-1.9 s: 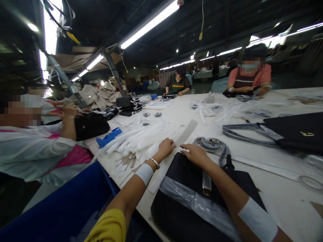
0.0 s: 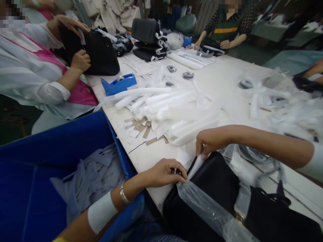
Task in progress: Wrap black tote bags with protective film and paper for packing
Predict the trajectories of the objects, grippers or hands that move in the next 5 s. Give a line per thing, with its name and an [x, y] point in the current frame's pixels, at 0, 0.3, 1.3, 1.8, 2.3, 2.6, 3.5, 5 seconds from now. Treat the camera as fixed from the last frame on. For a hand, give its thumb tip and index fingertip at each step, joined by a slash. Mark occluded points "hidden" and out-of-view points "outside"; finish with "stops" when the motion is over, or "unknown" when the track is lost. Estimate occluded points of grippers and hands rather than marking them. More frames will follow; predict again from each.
black tote bag with film band: [227, 205] [233, 207] [239, 210] [238, 212] [237, 211] [240, 214] [235, 212] outside
white foam strip: [195, 168] [188, 183] [186, 195] [188, 195] [189, 191] [191, 187] [194, 197] hidden
left hand: [188, 183]/[187, 181] [190, 179]/[189, 178] [184, 218]/[183, 186] [181, 225]/[180, 219] [176, 225]/[172, 230] [175, 224]/[173, 231] [168, 215]/[176, 220] [198, 198]/[199, 177]
right hand: [206, 159]/[199, 160] [199, 175]/[192, 173] [196, 197]/[188, 190] [209, 197]/[190, 169] [205, 186]/[199, 175] [208, 188]/[208, 181] [217, 190]/[215, 185] outside

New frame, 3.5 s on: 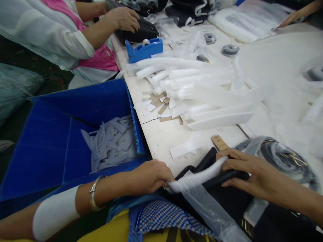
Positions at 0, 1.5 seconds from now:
black tote bag with film band: [240, 205] outside
left hand: [168, 183]/[174, 189] [200, 180]/[209, 163]
right hand: [224, 180]/[223, 175] outside

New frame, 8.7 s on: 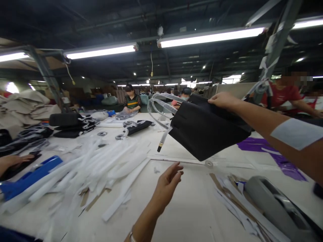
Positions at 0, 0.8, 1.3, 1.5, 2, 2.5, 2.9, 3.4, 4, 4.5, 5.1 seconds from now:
black tote bag with gold logo: [207, 128] [204, 171] [182, 226] [189, 226] [190, 231] [160, 213] [152, 211] [160, 210] [152, 217] [161, 221] [164, 217]
right hand: [207, 99]/[216, 106] [187, 124]/[189, 128] [202, 183]/[203, 186] [211, 192]/[208, 190] [202, 181]/[197, 171] [150, 179]/[146, 178] [152, 171]/[150, 171] [153, 170]/[152, 171] [147, 181]/[144, 182] [156, 185]/[154, 169] [159, 198]/[151, 186]

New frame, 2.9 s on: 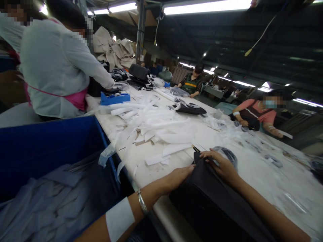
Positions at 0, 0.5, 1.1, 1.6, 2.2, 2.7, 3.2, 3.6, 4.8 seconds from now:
black tote bag with gold logo: [217, 205] [213, 207] [213, 211] [214, 220] [215, 221] outside outside outside [225, 240]
left hand: [195, 169]/[202, 165] [205, 164]/[205, 160] [202, 177]/[205, 172] [195, 182]/[199, 181] [196, 183]/[199, 180] [191, 174]/[194, 168] [191, 186]/[181, 182] [190, 185]/[180, 181] [218, 236]/[221, 219]
right hand: [206, 160]/[202, 158] [208, 160]/[206, 160] [201, 166]/[196, 164] [206, 177]/[211, 160] [200, 189]/[197, 173] [196, 204]/[186, 192] outside outside outside/[221, 226]

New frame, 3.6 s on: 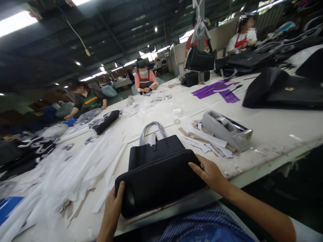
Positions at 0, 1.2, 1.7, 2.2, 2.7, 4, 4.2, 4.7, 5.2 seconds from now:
black tote bag with gold logo: [157, 173] [157, 175] [157, 168] [150, 179] [157, 164] [161, 168] [161, 169] [168, 175] [165, 173]
left hand: [123, 181]/[126, 182] [150, 180]/[150, 169] [151, 181]/[150, 166] [149, 180]/[148, 168] [110, 176]/[113, 169] [135, 161]/[136, 154] [153, 170]/[149, 166] [145, 169]/[145, 167] [144, 163]/[143, 168]
right hand: [190, 163]/[188, 155] [161, 176]/[156, 169] unknown

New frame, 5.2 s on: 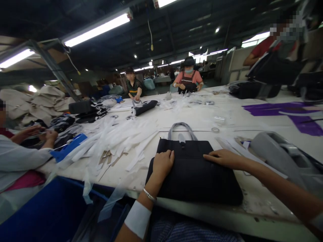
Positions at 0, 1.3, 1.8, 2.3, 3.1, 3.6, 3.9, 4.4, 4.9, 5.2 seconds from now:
black tote bag with gold logo: [192, 171] [185, 165] [185, 144] [192, 163] [192, 169] [190, 167] [193, 168] [192, 169] [194, 171] [194, 171]
white foam strip: hidden hidden [161, 65] [150, 110] [139, 157] [129, 164] [122, 163] [127, 158] [132, 162] [130, 163]
left hand: [174, 153]/[171, 157] [181, 156]/[184, 151] [177, 145]/[175, 134] [175, 169]/[177, 163] [146, 160]/[150, 160] [156, 171]/[147, 164] [155, 171]/[149, 164] [158, 175]/[155, 168] [158, 174]/[157, 171] [156, 174]/[156, 171]

